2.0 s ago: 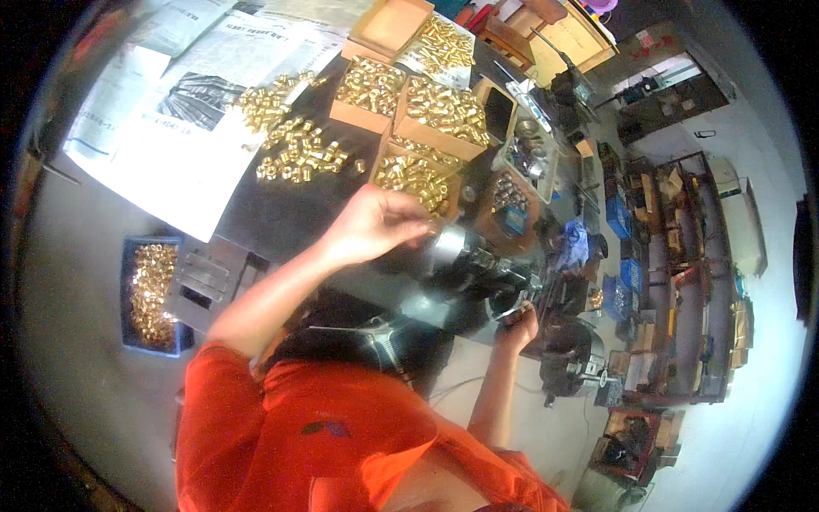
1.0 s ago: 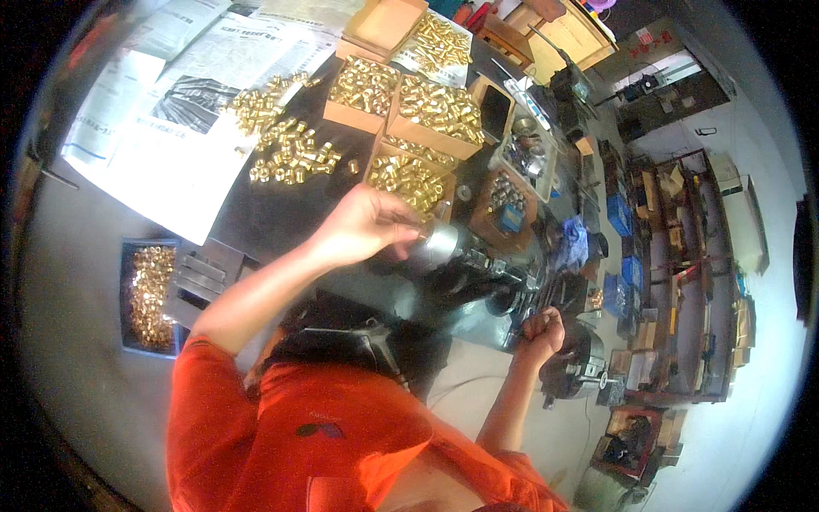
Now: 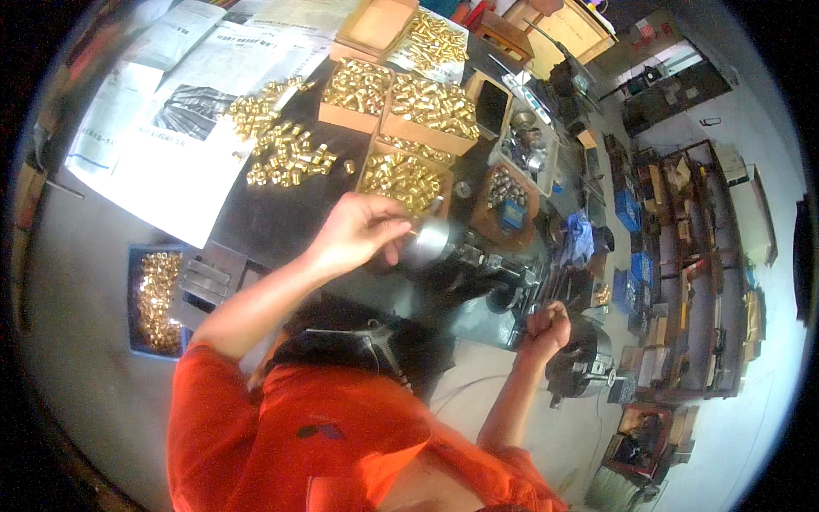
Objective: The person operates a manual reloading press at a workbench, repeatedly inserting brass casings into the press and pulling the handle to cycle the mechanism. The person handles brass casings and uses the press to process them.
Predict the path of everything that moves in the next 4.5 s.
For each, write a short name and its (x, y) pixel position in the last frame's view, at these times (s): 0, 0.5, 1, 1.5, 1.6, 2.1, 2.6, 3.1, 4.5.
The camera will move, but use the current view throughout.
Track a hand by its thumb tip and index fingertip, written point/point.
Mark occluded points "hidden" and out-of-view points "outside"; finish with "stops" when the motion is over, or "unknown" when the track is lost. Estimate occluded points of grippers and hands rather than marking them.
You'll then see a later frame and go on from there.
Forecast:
metal press crank handle: (543, 323) (538, 273) (518, 313) (556, 300) (544, 326) (559, 280) (514, 311) (515, 317) (530, 280)
brass casing: (349, 166) (349, 166) (349, 166) (349, 166) (349, 166) (348, 167) (347, 168) (391, 206) (419, 231)
left hand: (406, 230)/(408, 231) (411, 236)/(418, 226) (411, 235)/(413, 230) (406, 220)/(404, 223) (407, 220)/(403, 225) (360, 173)/(355, 164) (350, 173)/(346, 168) (382, 213)/(385, 204) (408, 237)/(416, 226)
right hand: (567, 307)/(553, 307) (544, 257)/(538, 251) (531, 299)/(525, 297) (579, 287)/(568, 285) (567, 308)/(554, 309) (575, 266)/(564, 264) (530, 300)/(522, 299) (533, 303)/(524, 301) (537, 265)/(530, 261)

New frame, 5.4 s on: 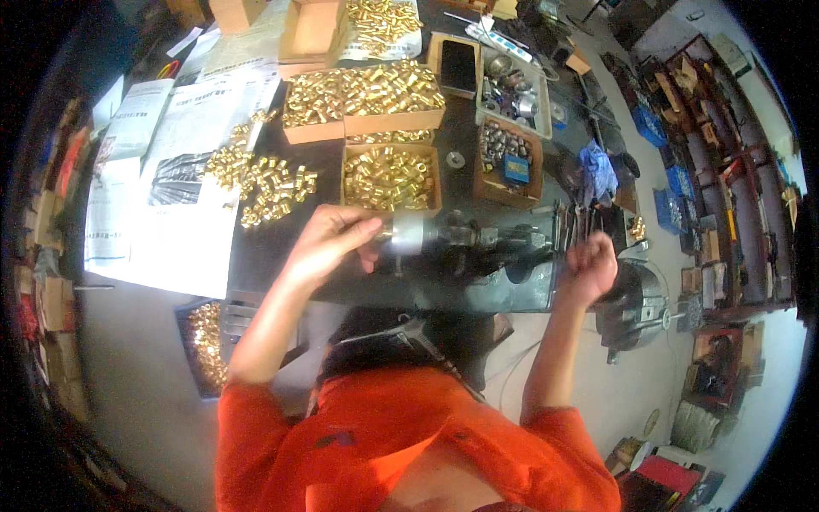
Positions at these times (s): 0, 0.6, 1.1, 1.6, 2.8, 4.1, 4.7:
metal press crank handle: (585, 260) (580, 232) (548, 259) (547, 266) (579, 280) (579, 278) (586, 261)
brass casing: (385, 232) (400, 181) hidden hidden hidden hidden hidden
brass casing: hidden hidden hidden (319, 184) (397, 234) (390, 228) (386, 175)
left hand: (379, 220)/(387, 225) (392, 182)/(392, 172) (322, 186)/(316, 179) (320, 187)/(310, 184) (388, 244)/(392, 227) (380, 235)/(384, 222) (383, 185)/(384, 175)
right hand: (604, 241)/(590, 240) (594, 215)/(583, 210) (556, 241)/(548, 241) (557, 247)/(548, 249) (596, 259)/(584, 261) (598, 258)/(585, 259) (604, 241)/(591, 243)

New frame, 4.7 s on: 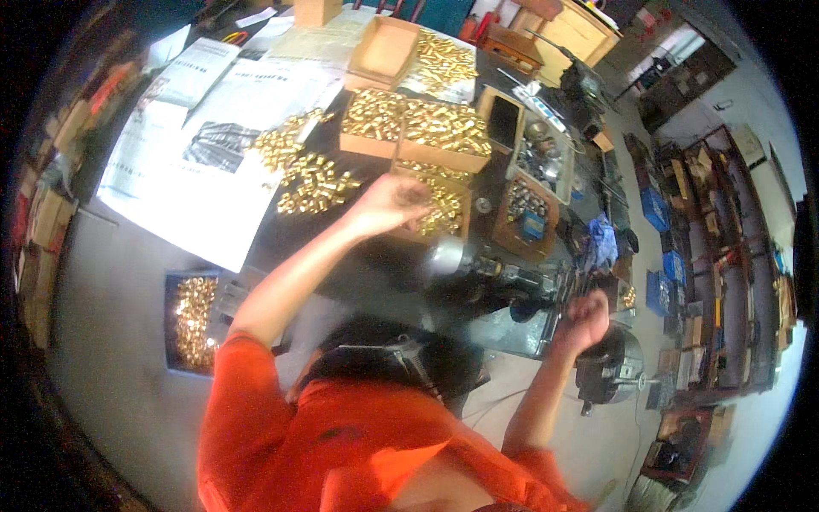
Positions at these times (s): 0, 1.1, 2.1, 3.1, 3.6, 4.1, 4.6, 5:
metal press crank handle: (580, 314) (546, 321) (549, 325) (545, 315) (580, 286) (558, 278) (543, 319) (544, 313)
brass casing: hidden (414, 238) (436, 247) (436, 250) (429, 248) (421, 229) hidden hidden
left hand: (422, 209)/(423, 201) (407, 248)/(413, 236) (430, 240)/(431, 245) (428, 255)/(433, 245) (422, 238)/(423, 242) (419, 224)/(419, 226) (309, 191)/(304, 183) (284, 198)/(277, 198)
right hand: (598, 299)/(587, 298) (556, 304)/(548, 305) (563, 311)/(553, 311) (553, 300)/(546, 298) (597, 271)/(586, 270) (567, 262)/(561, 260) (559, 306)/(552, 307) (553, 294)/(547, 290)

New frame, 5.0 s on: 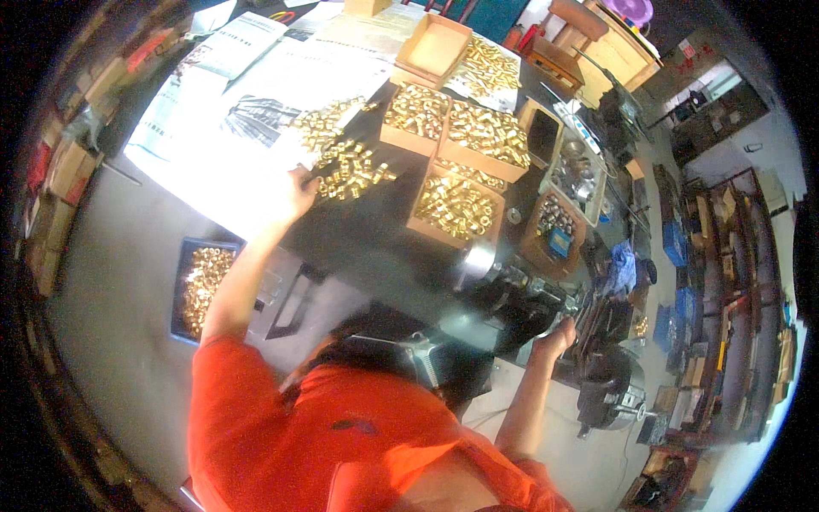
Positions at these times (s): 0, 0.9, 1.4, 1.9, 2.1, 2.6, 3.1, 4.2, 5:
metal press crank handle: (558, 332) (556, 340) (562, 352) (560, 338) (565, 353) (587, 299) (576, 301) (585, 353) (557, 334)
brass casing: (315, 183) (454, 244) (466, 248) (467, 249) (466, 249) (471, 251) (469, 250) hidden hidden
left hand: (318, 180)/(310, 179) (441, 241)/(446, 238) (459, 240)/(458, 250) (459, 245)/(462, 248) (458, 251)/(466, 244) (462, 256)/(470, 242) (462, 254)/(464, 247) (415, 192)/(411, 179) (327, 202)/(319, 195)
right hand: (569, 314)/(564, 309) (570, 325)/(564, 323) (579, 340)/(571, 338) (570, 324)/(564, 325) (584, 339)/(576, 337) (605, 285)/(596, 280) (581, 284)/(578, 280) (607, 338)/(595, 338) (564, 321)/(561, 319)

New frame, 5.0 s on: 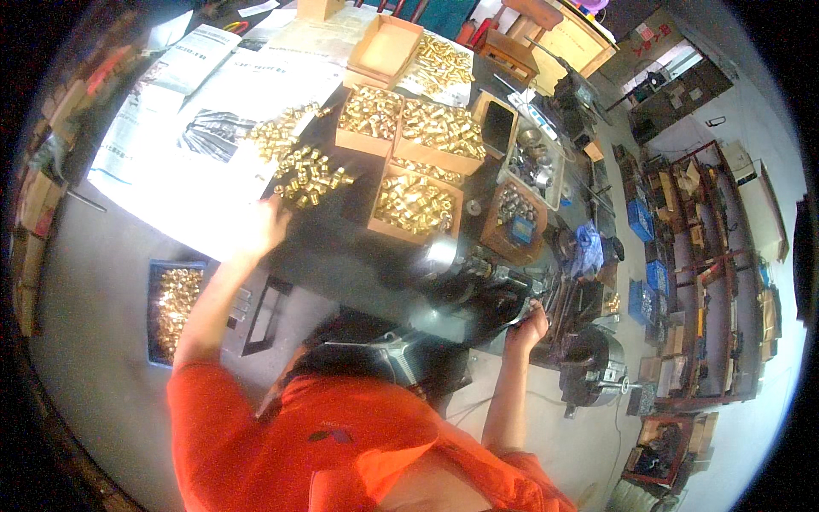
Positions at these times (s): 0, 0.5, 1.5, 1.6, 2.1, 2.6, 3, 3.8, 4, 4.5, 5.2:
metal press crank handle: (529, 317) (527, 319) (538, 336) (549, 335) (551, 286) (537, 301) (565, 322) (558, 334) (531, 320) (526, 327) (551, 335)
brass casing: hidden (281, 212) (430, 247) (429, 248) (435, 248) (430, 242) (424, 246) hidden hidden hidden hidden
brass casing: hidden hidden (268, 207) (268, 207) (268, 207) (268, 207) (268, 207) (270, 207) (271, 207) (391, 238) (425, 247)
left hand: (286, 212)/(278, 206) (284, 223)/(278, 218) (422, 246)/(426, 244) (423, 248)/(426, 245) (423, 249)/(426, 242) (424, 245)/(425, 245) (422, 236)/(418, 243) (308, 196)/(301, 183) (272, 212)/(266, 200) (383, 239)/(391, 232) (417, 249)/(422, 248)
right hand: (534, 304)/(531, 302) (537, 304)/(531, 302) (556, 320)/(546, 319) (569, 317)/(557, 318) (556, 268)/(549, 265) (540, 281)/(535, 278) (586, 306)/(574, 305) (581, 321)/(566, 320) (541, 305)/(536, 306) (542, 311)/(534, 310) (571, 318)/(561, 321)

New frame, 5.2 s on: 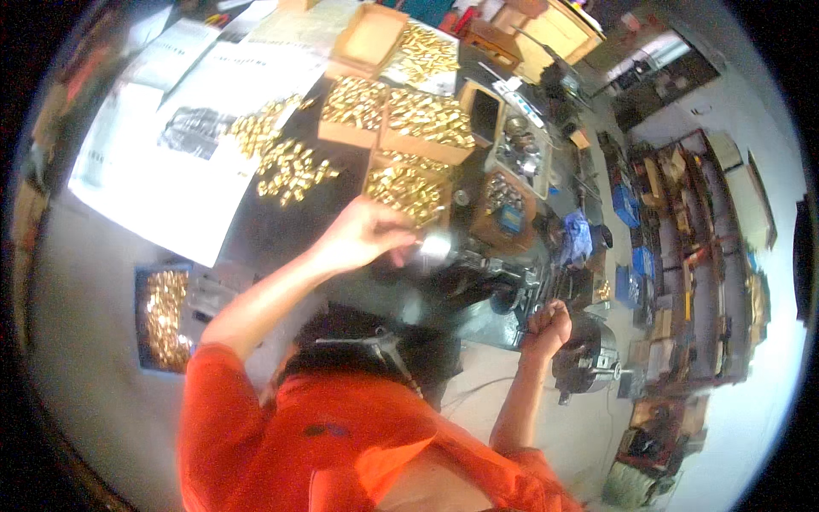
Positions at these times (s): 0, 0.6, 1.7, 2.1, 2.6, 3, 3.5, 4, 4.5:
metal press crank handle: (544, 323) (522, 302) (526, 296) (558, 308) (520, 309) (522, 319) (552, 262) (524, 317) (557, 269)
brass casing: hidden hidden hidden (280, 185) (354, 218) (418, 239) stops
left hand: (408, 241)/(412, 240) (398, 245)/(406, 230) (413, 220)/(408, 227) (296, 190)/(286, 183) (351, 223)/(353, 217) (407, 239)/(412, 232) (410, 246)/(415, 233) (409, 243)/(414, 234) (412, 231)/(408, 236)
right hand: (564, 305)/(553, 309) (527, 285)/(521, 285) (535, 278)/(528, 279) (581, 292)/(565, 296) (534, 292)/(525, 292) (539, 304)/(530, 305) (566, 250)/(557, 247) (538, 301)/(529, 301) (566, 254)/(558, 253)

